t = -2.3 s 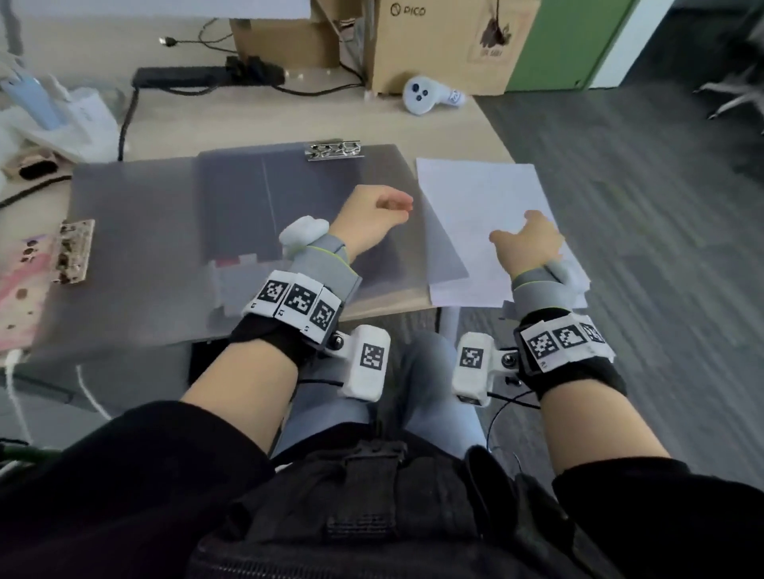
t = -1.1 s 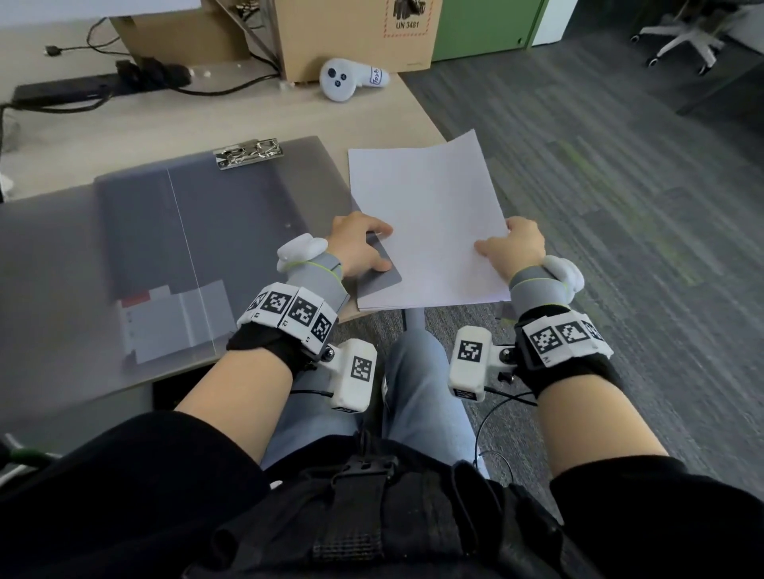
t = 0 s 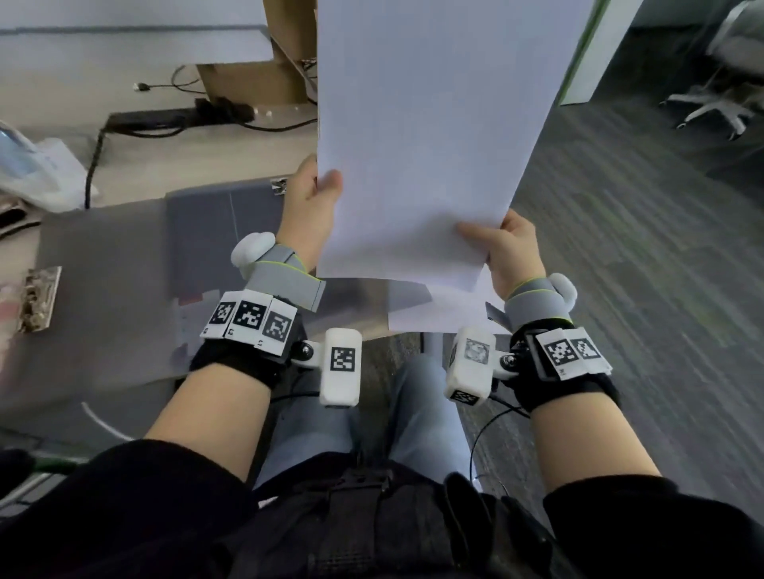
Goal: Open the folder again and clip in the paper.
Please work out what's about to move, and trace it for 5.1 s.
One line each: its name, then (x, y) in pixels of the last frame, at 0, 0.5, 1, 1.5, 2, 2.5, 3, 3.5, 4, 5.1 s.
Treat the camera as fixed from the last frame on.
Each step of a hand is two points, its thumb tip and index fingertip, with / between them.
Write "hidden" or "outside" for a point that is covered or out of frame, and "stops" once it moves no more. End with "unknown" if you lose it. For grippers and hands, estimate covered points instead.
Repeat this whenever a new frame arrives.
gray plastic folder with metal clips: (221, 269) (221, 269) (221, 269) (221, 269) (221, 269) (265, 237) (271, 235) (264, 233) (254, 236) (233, 241)
white paper sheets: (436, 119) (232, 197) (150, 265) (170, 265) (174, 267) (175, 266) (166, 266) (154, 270) (149, 272) (147, 274)
left hand: (339, 181)/(352, 167) (157, 229)/(161, 225) (4, 297)/(25, 315) (56, 307)/(66, 300) (43, 288)/(59, 295) (9, 251)/(37, 254) (44, 300)/(52, 280) (49, 301)/(63, 284) (55, 287)/(67, 248) (0, 253)/(56, 307)
right hand: (453, 233)/(462, 214) (289, 222)/(287, 207) (202, 264)/(226, 256) (220, 261)/(253, 252) (225, 264)/(256, 254) (226, 266)/(256, 256) (217, 264)/(252, 253) (211, 266)/(236, 255) (205, 267)/(240, 256) (205, 265)/(242, 258)

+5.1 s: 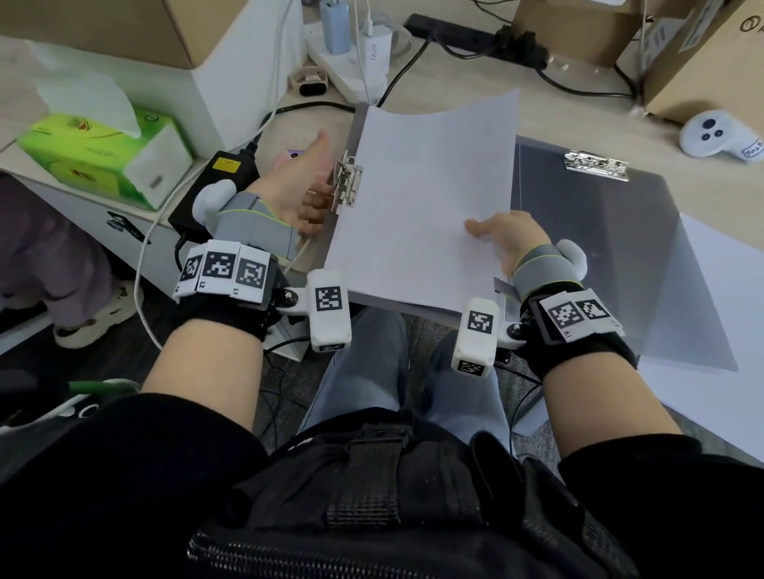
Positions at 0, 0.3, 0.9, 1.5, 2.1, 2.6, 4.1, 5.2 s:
gray plastic folder with metal clips: (521, 208) (522, 204) (517, 203) (519, 200) (548, 217) stops
white paper sheets: (427, 203) (426, 201) (426, 204) (421, 206) (401, 195) stops
white paper sheets: (726, 322) (726, 322) (726, 322) (726, 322) (726, 322) (726, 322) outside (635, 253)
left hand: (336, 131)/(341, 196) (345, 163)/(352, 204) (347, 202)/(349, 214) (343, 208)/(350, 204) (389, 181)/(388, 160) (641, 261)/(641, 248) outside (574, 152)/(573, 151)
right hand: (472, 217)/(495, 221) (471, 215)/(498, 219) (472, 216)/(501, 218) (462, 225)/(489, 220) (504, 256)/(511, 233) (748, 339)/outside outside (706, 261)/(722, 270)

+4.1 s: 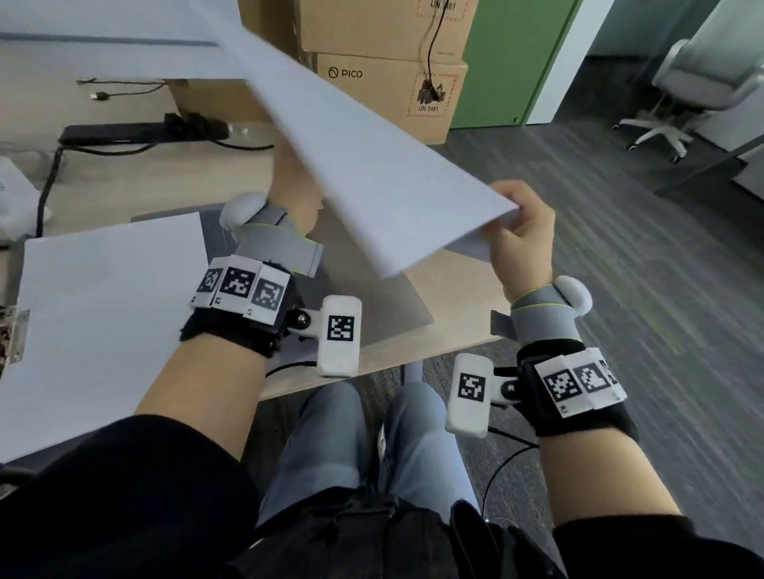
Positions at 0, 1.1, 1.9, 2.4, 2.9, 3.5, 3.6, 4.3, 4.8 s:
gray plastic folder with metal clips: (212, 245) (212, 245) (212, 245) (212, 245) (212, 245) (236, 295) (236, 294) (243, 306) (243, 306)
white paper sheets: (370, 173) (365, 250) (375, 241) (370, 242) (370, 243) (373, 240) (376, 244) (405, 237) (338, 298)
left hand: (342, 111)/(343, 110) (257, 202)/(261, 200) (277, 206)/(272, 209) (280, 209)/(277, 211) (284, 214)/(274, 215) (294, 172)/(302, 180) (304, 172)/(314, 175) (312, 176)/(317, 191) (250, 266)/(251, 265)
right hand: (483, 219)/(475, 199) (390, 242)/(410, 240) (398, 247)/(400, 244) (395, 244)/(397, 245) (391, 245)/(400, 243) (390, 240)/(404, 243) (390, 239)/(411, 241) (429, 248)/(444, 248) (378, 283)/(391, 273)

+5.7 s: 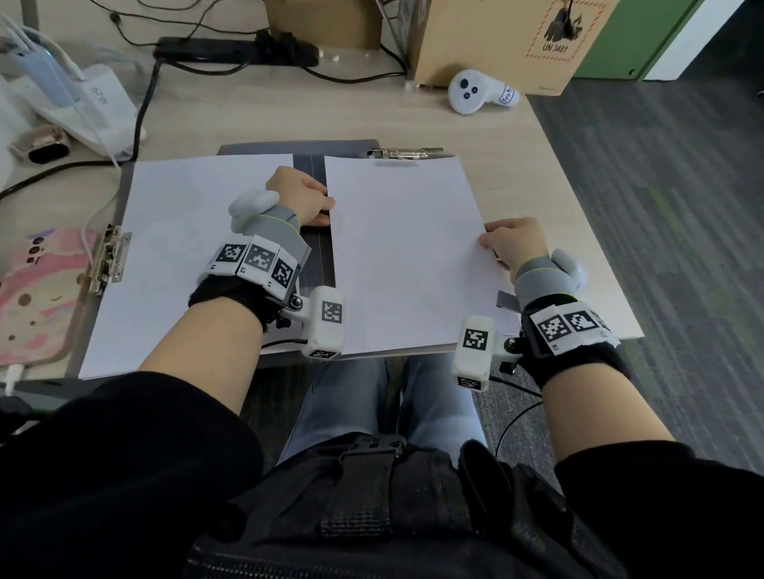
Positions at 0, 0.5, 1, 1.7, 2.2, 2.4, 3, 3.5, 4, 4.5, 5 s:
gray plastic folder with metal clips: (314, 251) (314, 251) (314, 251) (314, 251) (314, 251) (314, 251) (314, 251) (314, 251) (319, 250) (317, 236) (455, 201)
white paper sheets: (185, 251) (185, 251) (185, 251) (185, 251) (185, 251) (185, 251) (185, 251) (185, 251) (219, 245) (298, 216) hidden
white paper sheets: (408, 251) (404, 237) (392, 229) (396, 250) (393, 252) (398, 264) (401, 280) stops
left hand: (329, 204)/(330, 198) (376, 192)/(377, 170) (373, 203)/(377, 182) (361, 199)/(376, 179) (361, 197)/(375, 178) (362, 197)/(375, 180) (316, 216)/(318, 198) (152, 310)/(88, 306) (75, 289)/(41, 264) (154, 102)/(168, 71) (431, 243)/(403, 210)
right hand: (486, 244)/(475, 231) (449, 191)/(447, 179) (412, 129)/(407, 129) (351, 143)/(362, 145) (361, 149)/(374, 144) (366, 143)/(376, 139) (372, 202)/(357, 192) (315, 281)/(324, 256) (311, 283)/(321, 252) (326, 200)/(312, 228) (596, 191)/(538, 182)

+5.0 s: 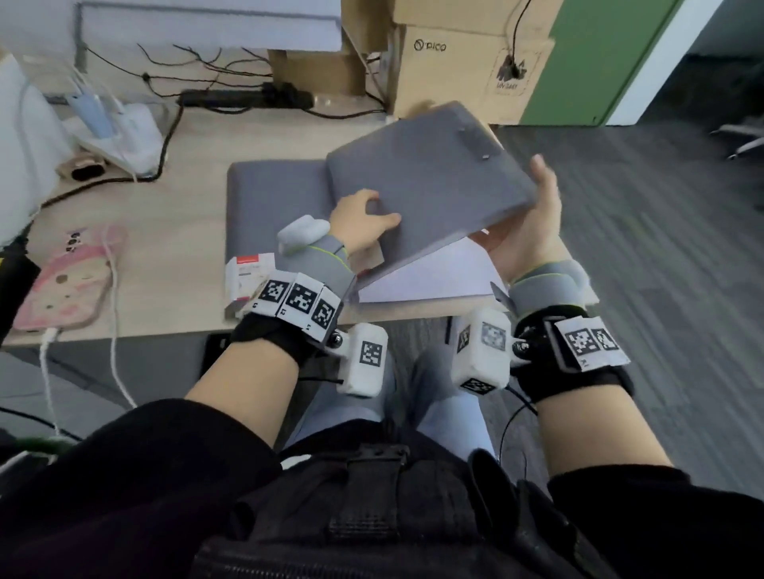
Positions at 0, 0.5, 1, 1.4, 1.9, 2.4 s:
gray plastic folder with metal clips: (427, 197) (406, 220) (316, 217) (310, 222) (332, 214) (332, 210)
left hand: (405, 219)/(382, 199) (367, 236)/(332, 217) (268, 238)/(257, 233) (255, 248)/(248, 254) (275, 229)/(271, 236) (287, 208)/(267, 213)
right hand: (525, 161)/(483, 163) (478, 259)/(500, 250) (393, 249)/(406, 244) (374, 248)/(384, 241) (396, 241)/(412, 226) (385, 209)/(400, 212)

